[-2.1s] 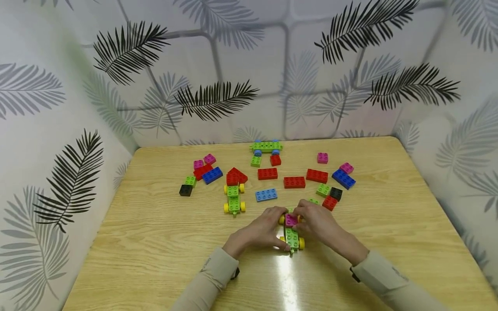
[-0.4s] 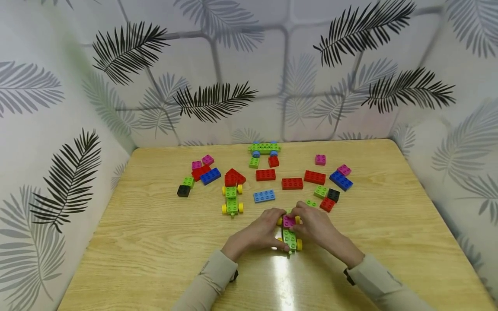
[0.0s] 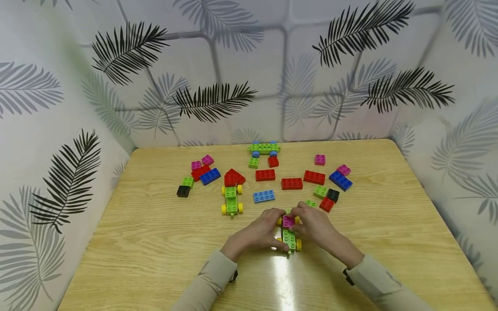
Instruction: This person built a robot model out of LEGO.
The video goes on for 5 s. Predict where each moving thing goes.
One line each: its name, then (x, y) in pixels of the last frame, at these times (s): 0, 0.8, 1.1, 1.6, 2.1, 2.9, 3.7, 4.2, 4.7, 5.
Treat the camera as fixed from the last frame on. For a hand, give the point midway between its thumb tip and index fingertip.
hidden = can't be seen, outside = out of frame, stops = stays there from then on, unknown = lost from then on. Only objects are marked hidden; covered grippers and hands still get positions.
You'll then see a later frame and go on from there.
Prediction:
right hand: (288, 220) (287, 219) (287, 218) (287, 219) (287, 218) (286, 218) (295, 214) (305, 207) stops

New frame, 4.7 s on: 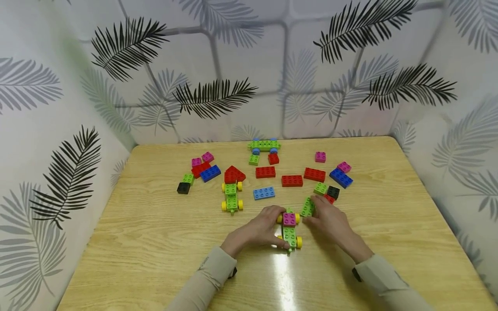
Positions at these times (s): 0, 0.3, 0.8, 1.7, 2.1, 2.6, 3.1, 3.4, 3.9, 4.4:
lime green rectangular LEGO brick: (307, 207) (307, 208) (307, 208) (294, 216) (292, 218) stops
right hand: (305, 203) (304, 205) (305, 205) (291, 214) (289, 215) stops

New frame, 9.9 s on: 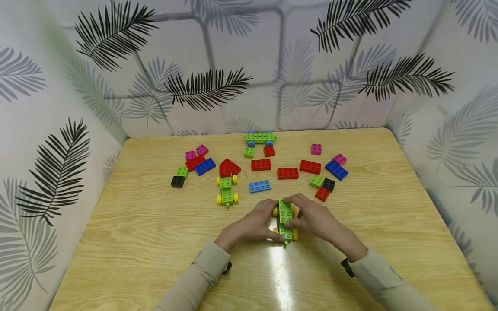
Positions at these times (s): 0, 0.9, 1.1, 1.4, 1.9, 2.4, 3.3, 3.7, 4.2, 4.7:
right hand: (283, 208) (283, 208) (282, 208) (283, 209) (285, 207) (288, 202) (294, 200) (309, 192) (316, 191) (314, 191)

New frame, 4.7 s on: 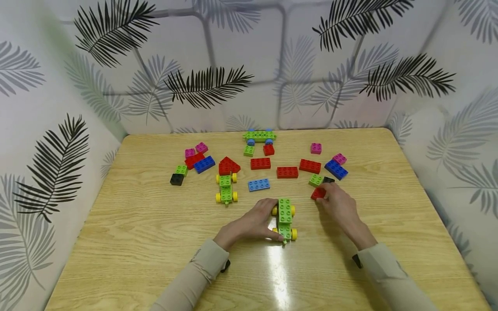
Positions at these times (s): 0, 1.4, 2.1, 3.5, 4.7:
red square LEGO brick: (318, 194) (285, 201) stops
right hand: (314, 191) (283, 200) stops

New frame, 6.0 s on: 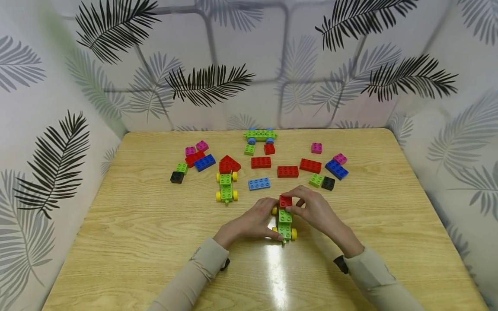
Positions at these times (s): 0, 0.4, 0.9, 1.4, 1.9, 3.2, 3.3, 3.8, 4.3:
green LEGO car base with yellow wheels: (285, 228) (285, 228) (285, 228) (286, 227) (290, 223) (295, 205) stops
lime green rectangular LEGO brick: (285, 214) (285, 214) (285, 214) (288, 213) (291, 210) (297, 193) stops
red square LEGO brick: hidden (285, 202) (285, 201) (289, 200) (292, 197) (298, 180) stops
light blue flat LEGO plate: (259, 184) (259, 184) (259, 184) (259, 184) (259, 184) (261, 184) (260, 184) (263, 191) (265, 203)

